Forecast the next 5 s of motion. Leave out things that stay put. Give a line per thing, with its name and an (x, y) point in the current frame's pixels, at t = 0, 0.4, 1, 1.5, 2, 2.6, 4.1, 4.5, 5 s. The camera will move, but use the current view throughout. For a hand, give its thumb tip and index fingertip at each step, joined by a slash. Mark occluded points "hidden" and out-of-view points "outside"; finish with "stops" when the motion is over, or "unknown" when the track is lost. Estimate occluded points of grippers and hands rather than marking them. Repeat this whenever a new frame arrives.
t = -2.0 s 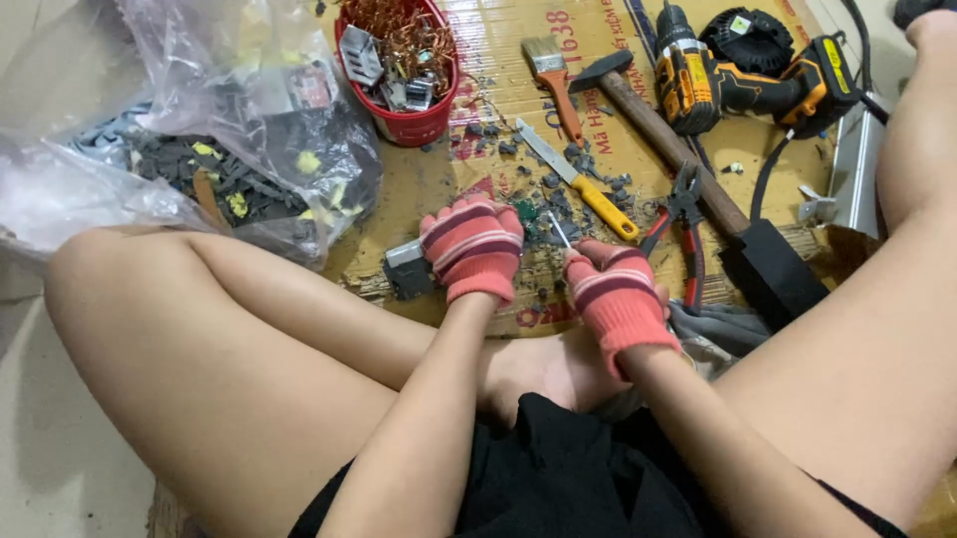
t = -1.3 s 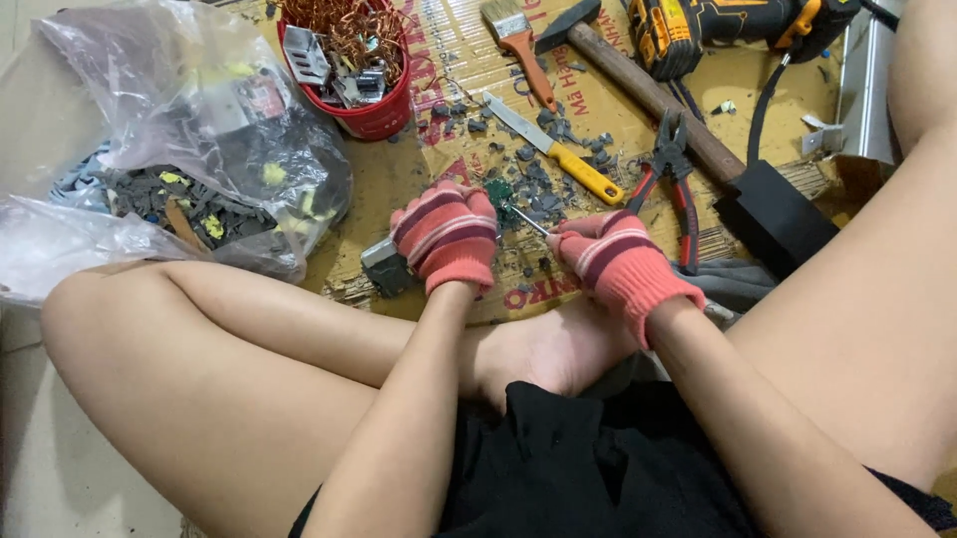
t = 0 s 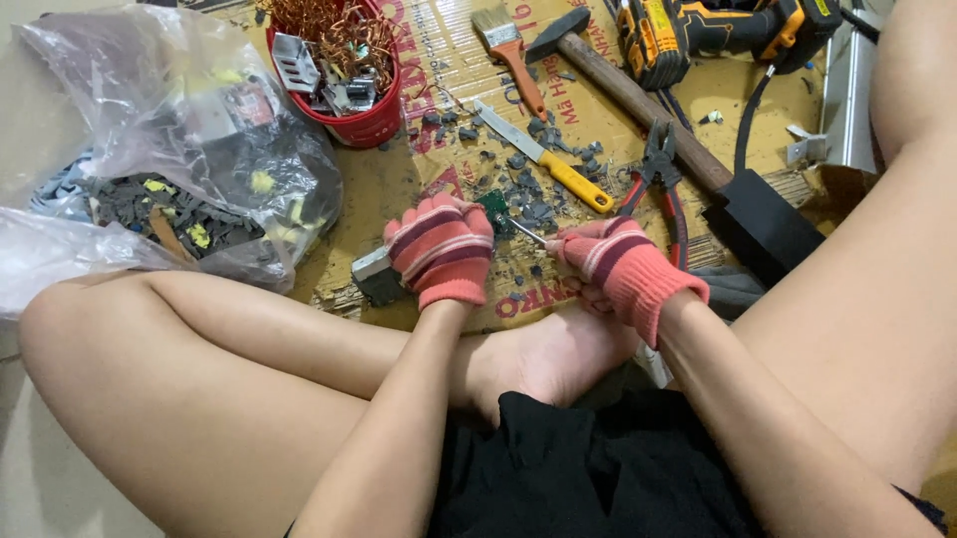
screwdriver with thin metal shaft: (543, 242) (525, 235) (544, 246) (539, 244) (548, 225) (536, 241) (536, 248) (591, 205) (545, 226)
green circuit board with yellow transformers: (492, 214) (496, 221) (493, 218) (494, 216) (492, 211) (489, 212) (491, 210) (459, 228) (450, 226)
left hand: (471, 205)/(456, 218) (470, 202)/(458, 215) (468, 203)/(457, 219) (471, 202)/(458, 218) (472, 199)/(457, 216) (466, 200)/(452, 218) (452, 184)/(449, 199) (398, 156)/(400, 156) (458, 244)/(415, 208)
right hand: (559, 243)/(548, 244) (536, 231)/(534, 225) (561, 246)/(551, 245) (553, 246)/(548, 235) (565, 256)/(547, 229) (547, 248)/(537, 242) (560, 243)/(542, 245) (584, 219)/(587, 206) (550, 234)/(547, 218)

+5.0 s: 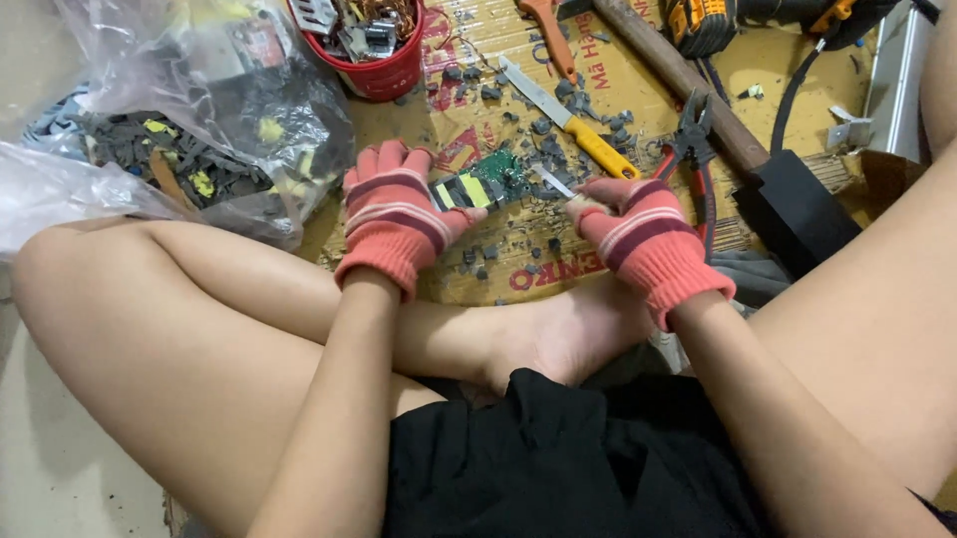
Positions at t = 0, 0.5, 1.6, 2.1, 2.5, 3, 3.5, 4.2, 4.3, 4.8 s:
screwdriver with thin metal shaft: (571, 196) (549, 232) (517, 212) (516, 213) (514, 224) (533, 208) (551, 192) (534, 238) (534, 236) (514, 237)
green circuit board with yellow transformers: (470, 190) (488, 192) (486, 188) (482, 182) (485, 183) (481, 183) (493, 198) (486, 195) stops
left hand: (477, 210)/(432, 169) (487, 230)/(454, 176) (488, 218)/(465, 176) (475, 204)/(453, 165) (482, 192)/(459, 157) (476, 198)/(450, 166) (465, 190)/(439, 162) (472, 186)/(447, 163) stops
right hand: (578, 205)/(573, 188) (567, 243)/(547, 261) (559, 230)/(548, 226) (528, 225)/(532, 226) (505, 246)/(513, 250) (523, 218)/(550, 243) (562, 198)/(584, 202) (543, 248)/(539, 227) (543, 251)/(535, 235) (526, 252)/(517, 243)

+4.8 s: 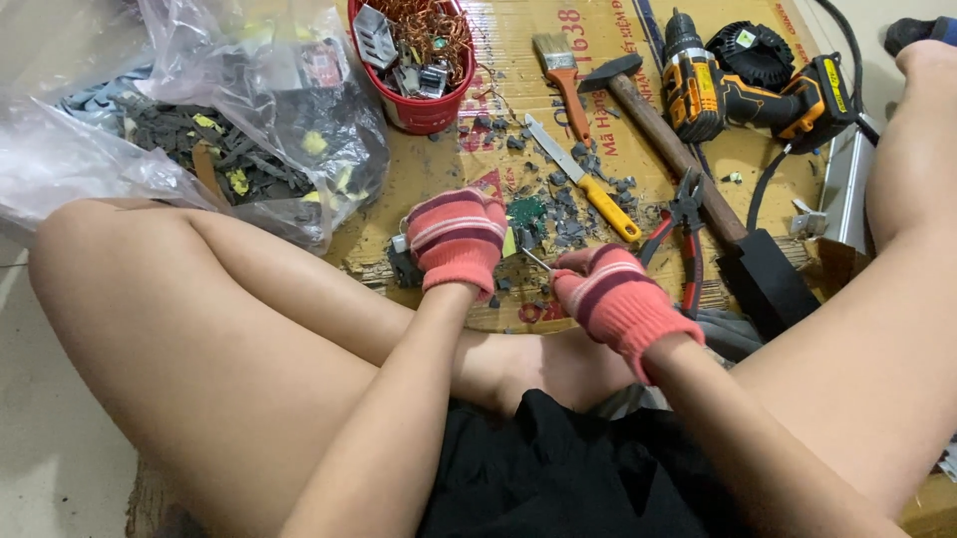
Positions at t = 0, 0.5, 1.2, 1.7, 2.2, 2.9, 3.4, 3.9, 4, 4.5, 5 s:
screwdriver with thin metal shaft: (547, 267) (540, 247) (542, 248) (552, 237) (554, 243) (553, 266) (540, 261) (551, 239) (553, 239) (561, 222) (560, 222)
left hand: (497, 214)/(475, 194) (495, 205)/(475, 190) (497, 205)/(477, 195) (487, 199)/(466, 193) (484, 200)/(464, 199) (500, 217)/(479, 217) (497, 213)/(479, 216) (489, 202)/(471, 209) stops
right hand: (561, 282)/(546, 274) (551, 261)/(549, 253) (566, 274)/(567, 267) (561, 241)/(565, 236) (579, 251)/(568, 234) (653, 236)/(581, 230) (530, 245)/(530, 250) (568, 255)/(561, 256) (580, 254)/(560, 250) (591, 227)/(559, 212) (582, 232)/(561, 216)

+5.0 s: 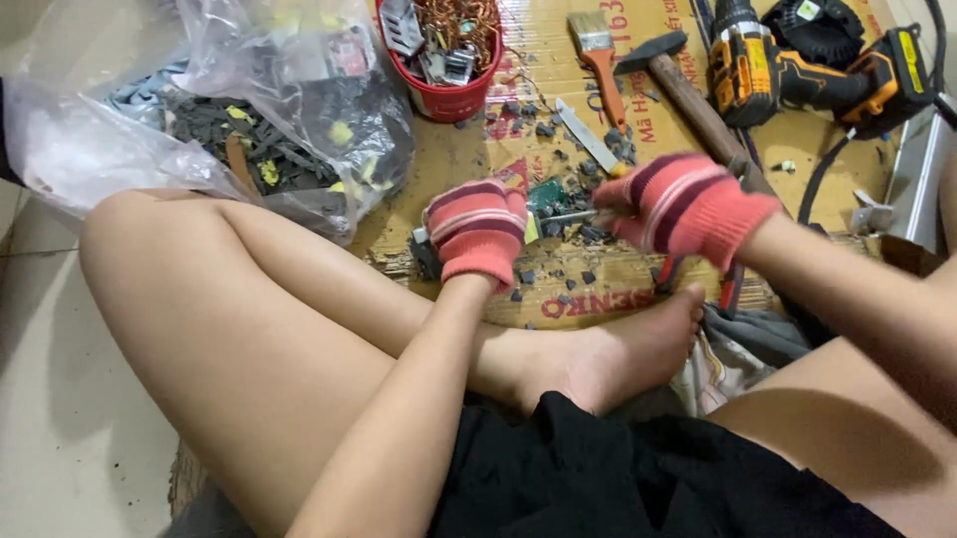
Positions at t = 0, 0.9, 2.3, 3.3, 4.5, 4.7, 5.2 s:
screwdriver with thin metal shaft: (589, 214) (568, 228) (609, 246) (573, 257) (588, 226) (582, 234) (622, 263)
green circuit board with yellow transformers: (534, 214) (541, 211) (540, 218) (538, 214) (533, 217) (533, 219) (553, 203)
left hand: (512, 189)/(494, 203) (526, 197)/(506, 208) (527, 202)/(504, 204) (521, 193)/(505, 185) (499, 185)/(488, 166) (499, 186)/(488, 165) (545, 197)/(541, 196)
right hand: (613, 224)/(591, 207) (583, 250)/(576, 251) (621, 282)/(598, 250) (583, 279)/(572, 265) (622, 233)/(586, 212) (623, 242)/(587, 223) (630, 281)/(617, 252)

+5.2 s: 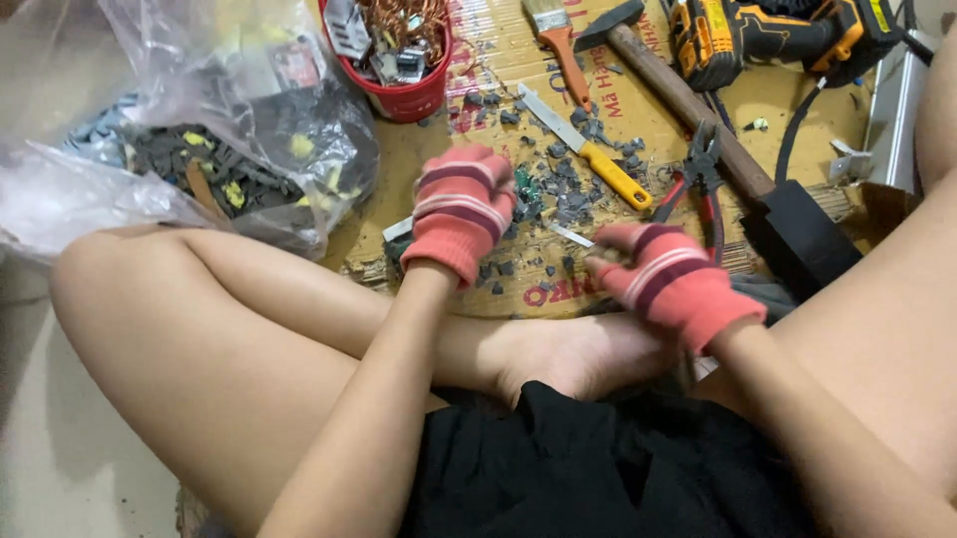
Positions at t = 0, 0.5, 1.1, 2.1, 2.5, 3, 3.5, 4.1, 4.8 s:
screwdriver with thin metal shaft: (589, 245) (569, 265) (574, 263) (633, 216) (626, 218) (547, 192) (538, 190) (585, 195) (563, 223)
green circuit board with yellow transformers: (517, 193) (529, 205) (530, 204) (535, 203) (528, 199) (514, 206) (517, 204) (496, 213) (500, 208)
left hand: (508, 188)/(505, 188) (515, 203)/(520, 196) (516, 197)/(516, 199) (534, 215)/(525, 213) (517, 227)/(516, 214) (529, 219)/(524, 199) (514, 208)/(523, 197) (488, 204)/(483, 189) (509, 228)/(485, 195)
right hand: (597, 263)/(584, 235) (585, 282)/(565, 263) (590, 273)/(573, 256) (657, 225)/(631, 205) (661, 236)/(625, 219) (546, 197)/(540, 199) (545, 201)/(544, 181) (582, 238)/(577, 197) (581, 249)/(562, 229)

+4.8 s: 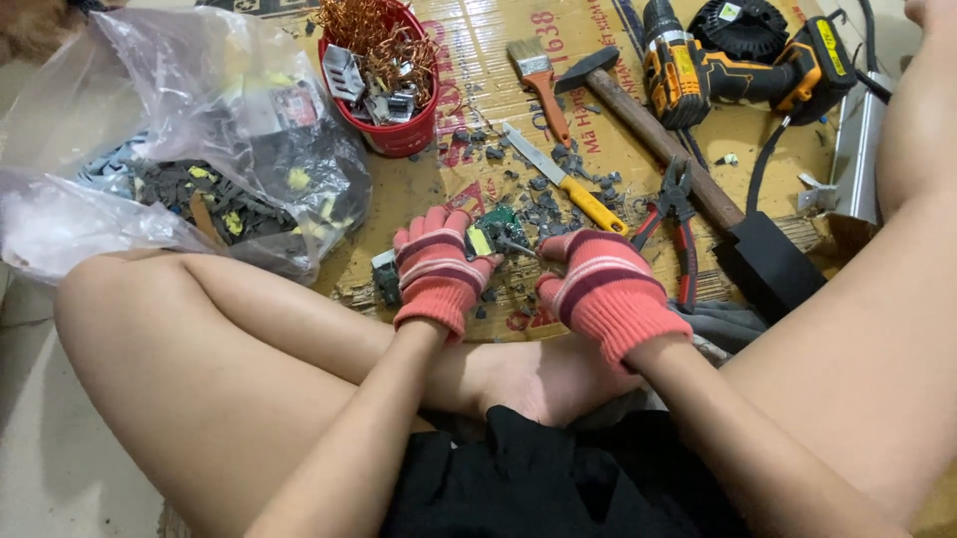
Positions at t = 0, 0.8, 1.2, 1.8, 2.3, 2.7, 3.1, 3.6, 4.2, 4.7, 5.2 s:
screwdriver with thin metal shaft: (534, 254) (536, 252) (526, 244) (530, 244) (526, 243) (529, 241) (513, 234) (519, 254) (504, 263) (498, 267) (487, 265)
right hand: (549, 278)/(534, 259) (554, 257)/(542, 258) (541, 252)/(539, 243) (549, 260)/(534, 258) (538, 256)/(521, 249) (557, 251)/(546, 250) (531, 246)/(515, 243) (518, 265)/(510, 244) (506, 280)/(501, 262) (491, 284)/(495, 267) (461, 287)/(471, 274)

